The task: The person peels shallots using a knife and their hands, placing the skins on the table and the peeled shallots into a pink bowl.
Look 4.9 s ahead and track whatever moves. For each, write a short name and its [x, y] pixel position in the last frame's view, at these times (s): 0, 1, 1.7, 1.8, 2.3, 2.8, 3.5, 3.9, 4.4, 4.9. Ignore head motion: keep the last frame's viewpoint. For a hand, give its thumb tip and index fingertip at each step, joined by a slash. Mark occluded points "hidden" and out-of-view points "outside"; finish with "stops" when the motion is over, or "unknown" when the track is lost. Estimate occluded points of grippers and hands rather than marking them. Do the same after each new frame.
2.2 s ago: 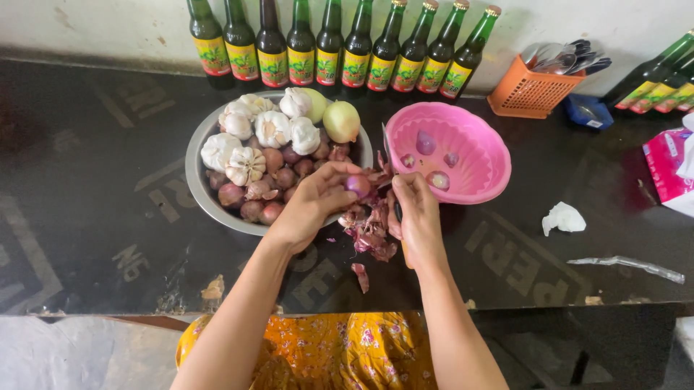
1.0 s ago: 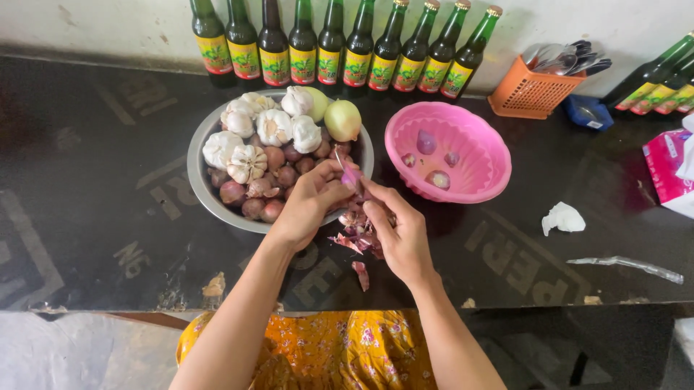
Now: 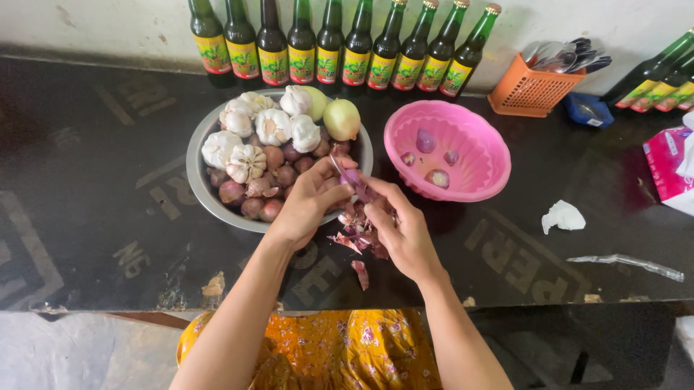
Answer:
kitchen knife with orange handle: [363, 193] [381, 181] [395, 185] [392, 183] [385, 184] [364, 195] [362, 194] [381, 184] [388, 180] [357, 195]
right hand: [368, 210]/[365, 183] [387, 198]/[378, 171] [399, 189]/[385, 171] [399, 191]/[385, 172] [391, 191]/[381, 172] [368, 208]/[366, 184] [368, 207]/[366, 181] [383, 191]/[375, 175] [395, 193]/[386, 174] [364, 212]/[360, 183]

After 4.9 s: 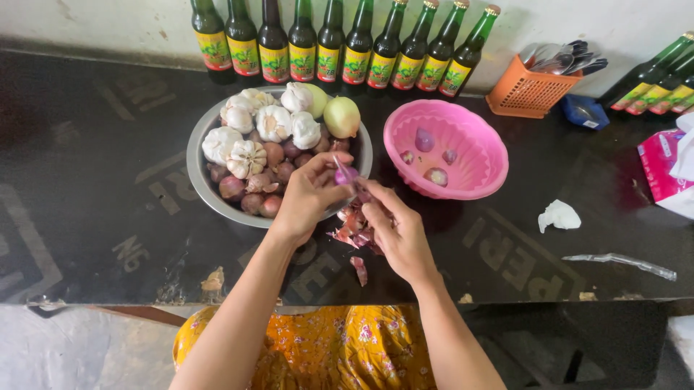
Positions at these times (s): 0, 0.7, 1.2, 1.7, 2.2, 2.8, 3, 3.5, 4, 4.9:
kitchen knife with orange handle: [359, 193] [396, 179] [403, 184] [413, 177] [458, 166] [453, 161] [448, 161] [382, 171] [361, 182] [382, 174]
purple shallot: [346, 177] [348, 170] [346, 172] [390, 185] [446, 175] [432, 166] [427, 163] [413, 154] stops
reddish-purple shallot: hidden hidden hidden hidden [336, 188] [336, 188] [336, 185] [357, 158] [352, 169] [357, 176]
left hand: [352, 189]/[349, 159] [335, 167]/[349, 152] [340, 165]/[341, 147] [369, 193]/[351, 155] [312, 187]/[317, 169] [332, 192]/[339, 172] [334, 192]/[341, 172] [346, 166]/[353, 142] [352, 180]/[351, 161] [360, 189]/[356, 161]
right hand: [366, 209]/[362, 181] [403, 185]/[390, 173] [386, 200]/[388, 195] [384, 203]/[388, 176] [433, 177]/[462, 182] [436, 177]/[460, 177] [433, 175]/[457, 173] [390, 189]/[380, 166] [366, 195]/[366, 168] [393, 161]/[384, 174]

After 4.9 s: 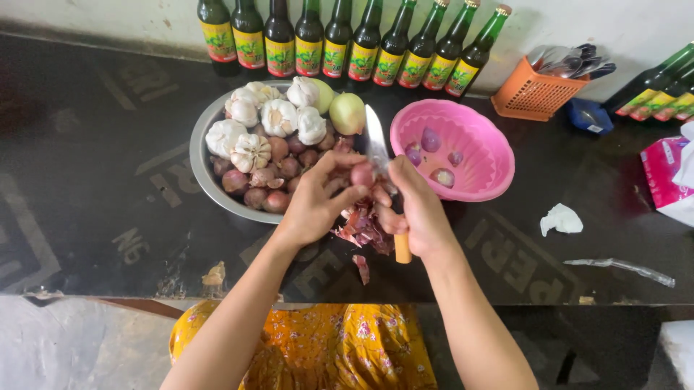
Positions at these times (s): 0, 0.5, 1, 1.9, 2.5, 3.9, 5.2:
kitchen knife with orange handle: [386, 173] [408, 173] [377, 173] [391, 165] [393, 170] [375, 177] [394, 174]
reddish-purple shallot: [362, 174] [364, 170] [358, 159] [368, 167] [367, 169] [369, 172] [371, 174]
left hand: [363, 188]/[361, 160] [346, 156]/[361, 149] [356, 164]/[361, 138] [363, 167]/[370, 156] [364, 172]/[367, 155] [367, 178]/[370, 163] [368, 183]/[369, 154]
right hand: [398, 161]/[388, 173] [422, 154]/[400, 172] [396, 182]/[386, 158] [401, 172]/[384, 161] [400, 179]/[383, 161] [381, 188]/[380, 164] [400, 181]/[385, 164]

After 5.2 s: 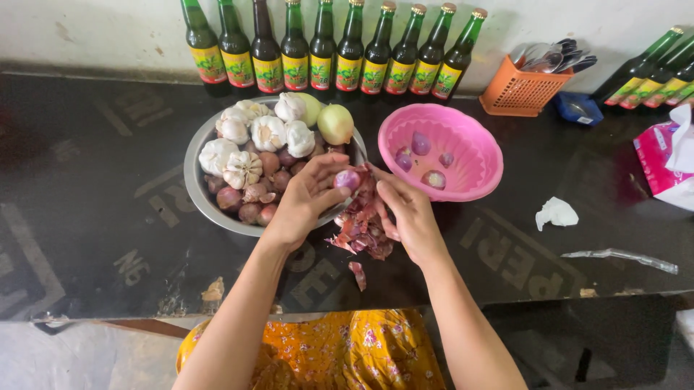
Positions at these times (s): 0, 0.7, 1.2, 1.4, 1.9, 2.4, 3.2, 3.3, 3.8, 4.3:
kitchen knife with orange handle: [374, 179] [375, 189] [352, 185] [367, 174] [359, 180] [347, 185] [349, 182] [351, 173] [378, 181] [346, 185]
left hand: [348, 190]/[348, 161] [341, 184]/[343, 163] [346, 190]/[346, 170] [347, 192]/[347, 162] [341, 182]/[342, 161] [342, 191]/[343, 172] [341, 180]/[348, 174] [345, 186]/[353, 177] [336, 184]/[345, 165] [341, 188]/[340, 175]
right hand: [381, 185]/[366, 169] [382, 194]/[371, 170] [358, 199]/[355, 173] [377, 185]/[365, 167] [369, 194]/[358, 172] [354, 197]/[351, 171] [352, 194]/[357, 179] [356, 187]/[360, 180] [385, 181]/[374, 173] [356, 200]/[349, 175]

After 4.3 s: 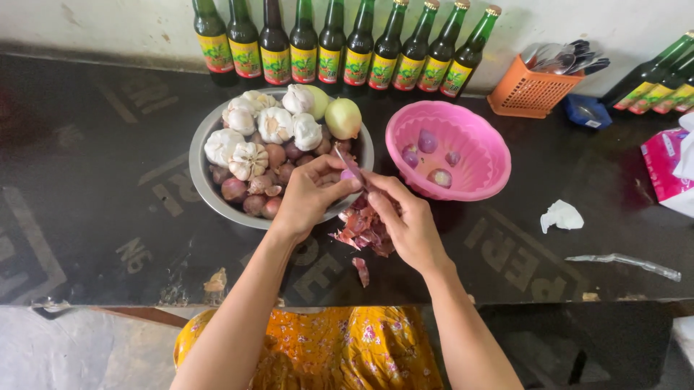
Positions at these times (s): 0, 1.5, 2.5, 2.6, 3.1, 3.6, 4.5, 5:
kitchen knife with orange handle: [360, 180] [362, 181] [370, 180] [361, 190] [391, 175] [364, 184] [392, 172] [378, 179]
left hand: [354, 182]/[353, 169] [351, 181]/[351, 164] [355, 187]/[354, 167] [354, 187]/[357, 167] [358, 188]/[360, 168] [347, 175]/[352, 155] [357, 188]/[359, 162] [357, 188]/[352, 163]
right hand: [370, 195]/[364, 170] [368, 198]/[366, 171] [383, 198]/[374, 178] [375, 203]/[372, 174] [398, 187]/[388, 172] [372, 198]/[368, 168] [397, 184]/[386, 169] [387, 189]/[375, 169]

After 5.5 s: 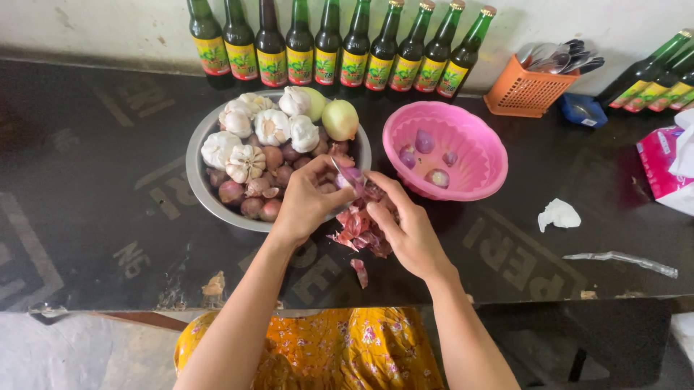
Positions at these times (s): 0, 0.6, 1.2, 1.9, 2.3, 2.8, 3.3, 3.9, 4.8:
kitchen knife with orange handle: [359, 193] [392, 180] [390, 188] [395, 179] [397, 183] [397, 169] [453, 163] [433, 160] [360, 186]
reddish-purple shallot: [349, 180] [341, 169] [342, 170] [348, 175] [352, 185] [380, 186] [440, 171] [442, 173] [446, 177]
dark red shallot: hidden hidden hidden hidden hidden hidden hidden [337, 168] [355, 175]
left hand: [354, 192]/[351, 166] [339, 164]/[338, 155] [342, 162]/[335, 153] [355, 174]/[350, 160] [365, 187]/[349, 162] [366, 197]/[348, 156] [324, 166]/[335, 149] [340, 177]/[341, 145] [357, 190]/[356, 161]
right hand: [371, 206]/[368, 178] [394, 189]/[387, 210] [389, 200]/[386, 197] [386, 197]/[379, 201] [386, 206]/[383, 197] [374, 204]/[381, 175] [431, 172]/[446, 165] [435, 180]/[421, 166] [371, 208]/[366, 173]

